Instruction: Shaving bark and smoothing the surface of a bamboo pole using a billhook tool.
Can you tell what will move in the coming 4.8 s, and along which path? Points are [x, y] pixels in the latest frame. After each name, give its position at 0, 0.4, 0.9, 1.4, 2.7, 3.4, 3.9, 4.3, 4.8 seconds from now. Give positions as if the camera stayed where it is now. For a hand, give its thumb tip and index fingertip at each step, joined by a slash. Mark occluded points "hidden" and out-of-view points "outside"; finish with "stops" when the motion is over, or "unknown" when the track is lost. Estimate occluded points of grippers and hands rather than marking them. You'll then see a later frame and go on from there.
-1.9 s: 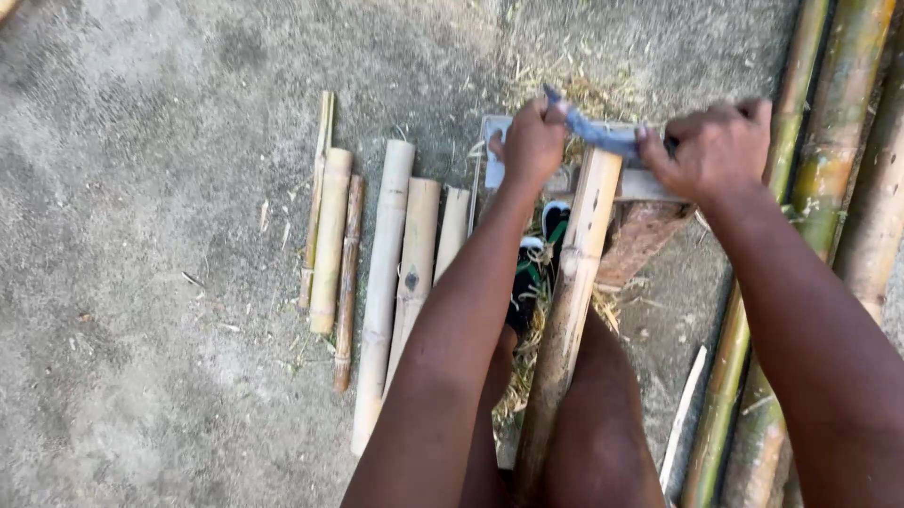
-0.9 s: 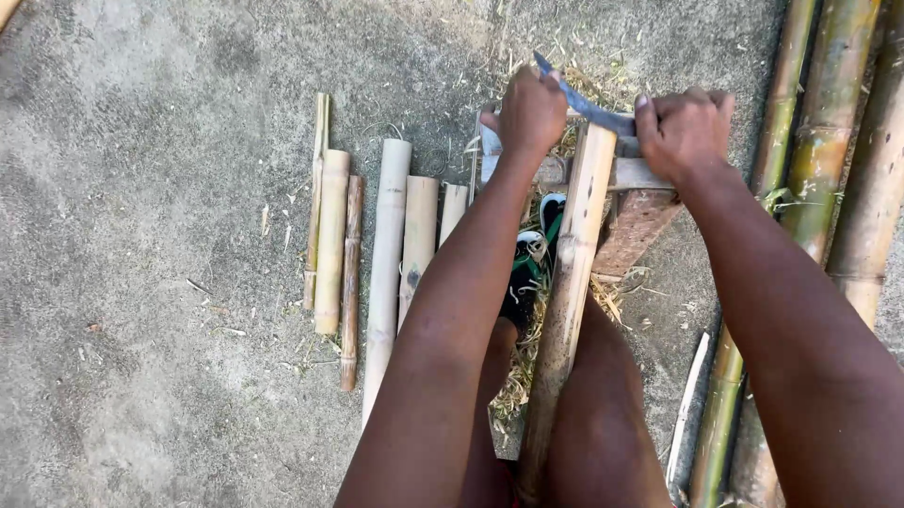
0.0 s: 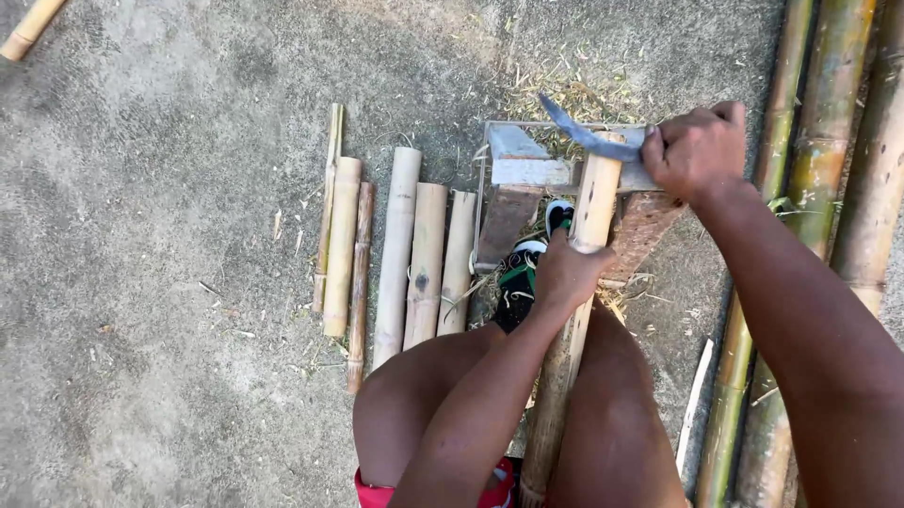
curved steel billhook: [621, 152] [621, 161] [619, 138] [657, 122] [628, 140] [628, 178] [638, 131] [637, 152] [644, 126]
left hand: [612, 255]/[581, 241] [556, 123]/[551, 139] [557, 95]/[550, 104] [602, 162]/[566, 171] [565, 109]/[563, 130] [566, 153]/[550, 167] [577, 110]/[573, 124] [566, 117]/[555, 142] [576, 122]/[567, 128]
right hand: [648, 127]/[662, 150] [647, 126]/[658, 155] [643, 121]/[648, 151] [682, 119]/[677, 155] [658, 122]/[679, 147] [662, 147]/[686, 170] [669, 118]/[687, 145] [667, 134]/[686, 161] [672, 113]/[682, 142]

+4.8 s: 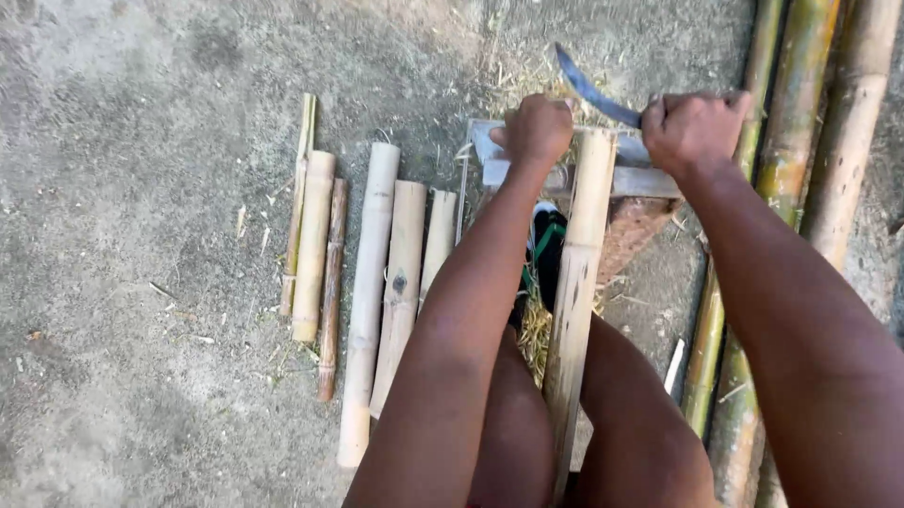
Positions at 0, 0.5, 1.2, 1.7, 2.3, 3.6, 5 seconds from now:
curved steel billhook: [629, 117] [620, 143] [617, 120] [617, 129] [616, 177] [613, 182] [622, 121]
left hand: [564, 111]/[555, 117] [557, 115]/[544, 134] [554, 93]/[542, 115] [558, 104]/[536, 116] [559, 130]/[545, 143] [557, 133]/[544, 150] [567, 78]/[554, 89]
right hand: [655, 105]/[662, 134] [651, 110]/[673, 138] [644, 85]/[674, 121] [643, 95]/[679, 135] [645, 156]/[654, 179] [644, 159]/[653, 182] [647, 98]/[648, 134]

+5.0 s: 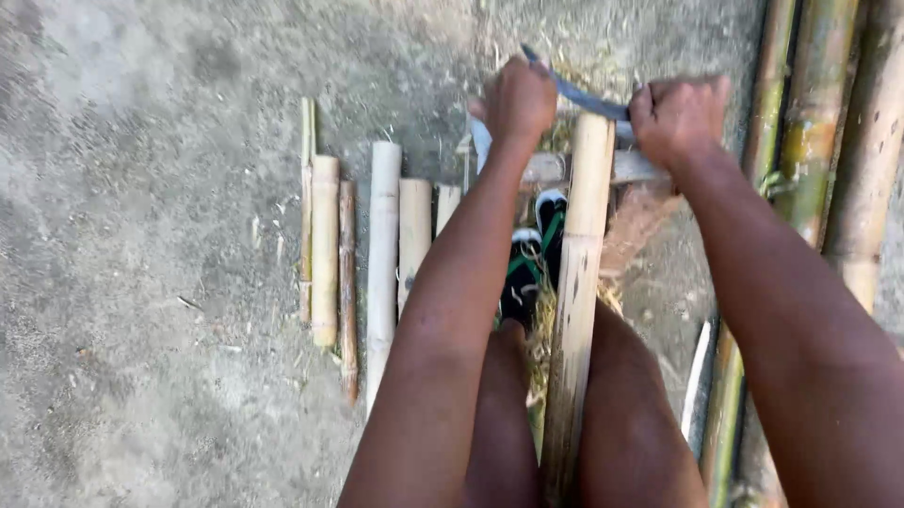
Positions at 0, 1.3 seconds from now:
curved steel billhook: [612, 110] [610, 152]
left hand: [547, 70]/[536, 83] [548, 113]/[551, 139]
right hand: [636, 83]/[643, 121] [641, 128]/[652, 150]

